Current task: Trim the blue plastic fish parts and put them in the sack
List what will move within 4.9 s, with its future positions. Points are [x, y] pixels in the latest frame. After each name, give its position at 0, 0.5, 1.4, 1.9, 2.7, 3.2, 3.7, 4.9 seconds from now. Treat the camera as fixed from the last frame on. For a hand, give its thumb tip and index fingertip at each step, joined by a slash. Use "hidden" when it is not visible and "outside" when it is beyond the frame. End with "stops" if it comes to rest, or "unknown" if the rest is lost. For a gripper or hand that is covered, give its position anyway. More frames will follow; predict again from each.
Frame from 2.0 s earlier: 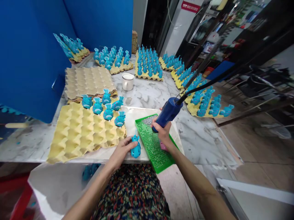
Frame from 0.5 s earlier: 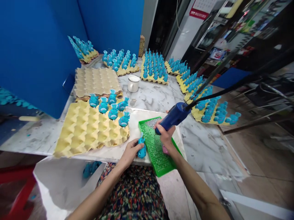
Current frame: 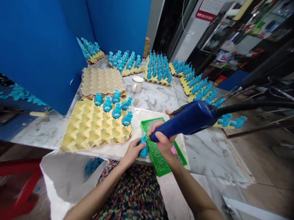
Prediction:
dark blue electric screwdriver: [186, 121] [172, 125] [173, 128] [175, 131] [178, 136] [183, 130] [181, 137] [182, 142]
left hand: [148, 143]/[147, 144] [147, 144]/[148, 145] [149, 148]/[147, 145] [148, 141]/[143, 143] [150, 138]/[144, 139] [151, 146]/[147, 146] [149, 140]/[145, 144] [149, 140]/[146, 140]
right hand: [155, 131]/[156, 130] [147, 134]/[153, 125] [155, 136]/[157, 136] [156, 137]/[157, 138] [150, 146]/[153, 143] [155, 148]/[156, 147] [161, 144]/[166, 138] [153, 151]/[154, 150]

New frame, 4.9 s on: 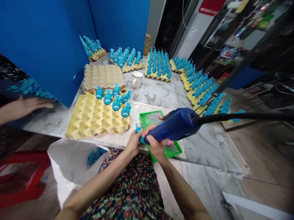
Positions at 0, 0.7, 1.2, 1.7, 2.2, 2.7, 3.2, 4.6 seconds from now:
dark blue electric screwdriver: [174, 126] [174, 125] [174, 124] [184, 116] [178, 119] [179, 120] [178, 118] [175, 120]
blue plastic fish: [99, 94] [99, 94] [97, 93] [115, 112] [140, 137] [143, 142] stops

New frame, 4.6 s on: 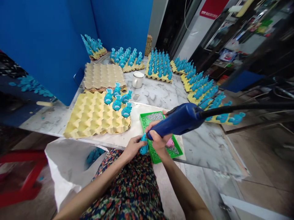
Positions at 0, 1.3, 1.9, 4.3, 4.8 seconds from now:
dark blue electric screwdriver: [177, 122] [167, 119] [188, 121] [176, 129] [168, 130]
blue plastic fish: [144, 145] [136, 139] [138, 136] [140, 136] [140, 143]
left hand: [148, 142]/[148, 142] [144, 136]/[140, 136] [144, 131]/[140, 132] [145, 130]/[144, 132] [146, 136]/[146, 140]
right hand: [149, 129]/[151, 129] [150, 128]/[153, 126] [157, 129]/[158, 127] [148, 138]/[149, 138] [143, 143]/[142, 143]

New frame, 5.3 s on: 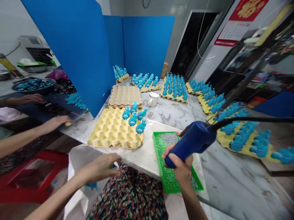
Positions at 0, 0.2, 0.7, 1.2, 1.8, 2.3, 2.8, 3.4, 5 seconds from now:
dark blue electric screwdriver: [191, 142] [189, 138] [191, 139] [192, 143] [199, 140] [190, 141] [189, 140] [186, 138] hidden
blue plastic fish: [141, 127] [141, 127] [145, 129] [153, 157] [155, 161] [155, 161] [153, 162] [151, 156] [153, 155]
right hand: [168, 153]/[171, 147] [169, 145]/[173, 143] [174, 145]/[177, 143] [173, 147]/[176, 147] [167, 144]/[172, 136] [162, 146]/[163, 147] [160, 147]/[161, 146] [168, 144]/[169, 146] unknown

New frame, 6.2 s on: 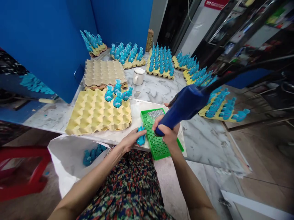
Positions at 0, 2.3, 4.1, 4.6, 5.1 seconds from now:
dark blue electric screwdriver: [182, 109] [175, 122] hidden [171, 98] [164, 100]
blue plastic fish: [141, 136] [108, 159] hidden hidden hidden
blue plastic fish: [118, 101] [118, 101] [142, 130] [141, 127] [140, 127]
left hand: [148, 132]/[145, 133] [108, 169]/[107, 160] [144, 131]/[143, 129] [143, 126]/[143, 127] [142, 125]/[142, 127]
right hand: [156, 126]/[157, 123] [149, 144]/[146, 143] unknown

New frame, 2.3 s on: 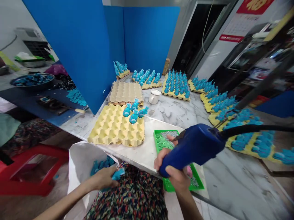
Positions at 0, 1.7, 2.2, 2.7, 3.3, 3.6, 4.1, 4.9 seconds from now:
dark blue electric screwdriver: [193, 149] hidden [188, 122] [180, 122] [180, 124] [183, 123] [183, 122] [180, 118]
blue plastic fish: [134, 117] [155, 150] [154, 146] [153, 146] [153, 145] [153, 145] [154, 146] [150, 149]
left hand: [116, 185]/[117, 175] [157, 151]/[156, 149] [157, 146]/[156, 147] [155, 144]/[155, 147] [156, 144]/[155, 147] [156, 145]/[155, 146] [156, 146]/[155, 146] [154, 146]/[152, 149]

